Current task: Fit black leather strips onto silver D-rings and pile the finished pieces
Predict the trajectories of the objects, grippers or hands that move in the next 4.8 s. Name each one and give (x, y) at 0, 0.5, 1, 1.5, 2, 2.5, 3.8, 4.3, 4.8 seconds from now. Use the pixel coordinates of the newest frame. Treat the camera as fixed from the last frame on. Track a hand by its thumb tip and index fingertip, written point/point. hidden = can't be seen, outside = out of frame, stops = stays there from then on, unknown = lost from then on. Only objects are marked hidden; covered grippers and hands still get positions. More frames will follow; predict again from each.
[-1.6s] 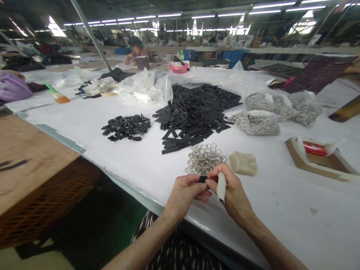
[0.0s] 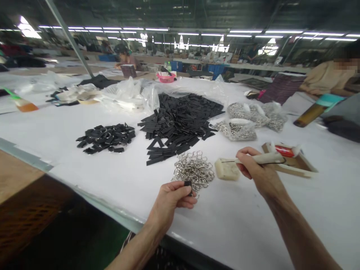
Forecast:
white-handled awl tool: (260, 159) (252, 166) (245, 167) (248, 173) (244, 174) (239, 175) (241, 166) (242, 166) (242, 180)
black leather strip: (188, 184) (201, 182) (200, 185) (203, 187) (203, 188) (203, 188) hidden hidden hidden
silver D-ring: (192, 193) (204, 189) (203, 192) (205, 195) (206, 195) (206, 196) hidden hidden hidden
left hand: (192, 187)/(192, 191) (209, 183)/(208, 187) (208, 185)/(207, 190) (208, 189)/(210, 192) (208, 191)/(212, 194) (208, 192)/(210, 197) unknown
right hand: (237, 154)/(239, 162) (238, 164)/(241, 169) (233, 165)/(236, 170) (230, 171)/(235, 177) (224, 175)/(228, 180) (220, 177)/(224, 182) (224, 163)/(228, 163) (225, 162)/(230, 164) (225, 168)/(223, 165)

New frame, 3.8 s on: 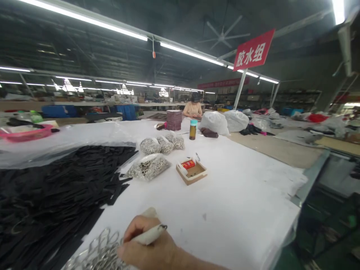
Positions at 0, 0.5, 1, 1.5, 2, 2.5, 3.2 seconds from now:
white-handled awl tool: (145, 237) (145, 237) (149, 260) outside outside outside outside
right hand: (117, 260)/(125, 253) (120, 255)/(127, 253) (122, 267)/(124, 256) outside outside outside outside

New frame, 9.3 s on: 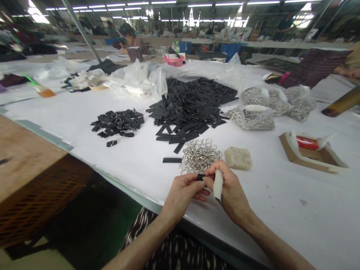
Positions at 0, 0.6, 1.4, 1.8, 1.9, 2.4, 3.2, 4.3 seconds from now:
white-handled awl tool: (218, 184) (219, 183) (217, 184) (216, 184) (216, 184) (222, 183) (281, 155) (285, 152)
black leather strip: (201, 177) (199, 177) (199, 177) (199, 178) (199, 178) (198, 178) (201, 170) (209, 170)
silver D-ring: hidden (205, 181) hidden hidden hidden (204, 183) (207, 176) (213, 176)
left hand: (206, 182)/(210, 181) (203, 181)/(207, 181) (206, 181)/(205, 184) (205, 180)/(205, 185) (205, 180)/(205, 184) (202, 178)/(204, 183) (206, 170)/(206, 175) (213, 171)/(215, 176)
right hand: (207, 179)/(210, 177) (207, 177)/(210, 177) (207, 179)/(209, 178) (207, 179)/(208, 178) (206, 179)/(209, 178) (208, 176)/(213, 176) (257, 148)/(260, 159) (258, 147)/(262, 157)

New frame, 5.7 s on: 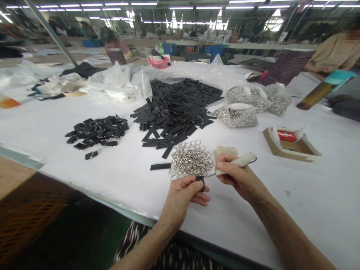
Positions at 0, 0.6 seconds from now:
white-handled awl tool: (236, 164) (255, 156)
black leather strip: (199, 179) (194, 185)
silver D-ring: (204, 187) (197, 192)
left hand: (203, 182)/(206, 188) (197, 184)/(200, 194)
right hand: (217, 165)/(223, 173) (238, 151)/(240, 160)

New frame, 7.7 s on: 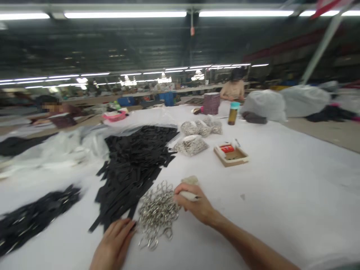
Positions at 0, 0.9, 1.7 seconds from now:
white-handled awl tool: (188, 196) (193, 204) (188, 218)
black leather strip: hidden (128, 237) (152, 241)
right hand: (177, 198)/(178, 200) (178, 207)/(180, 203) (172, 221)/(172, 217)

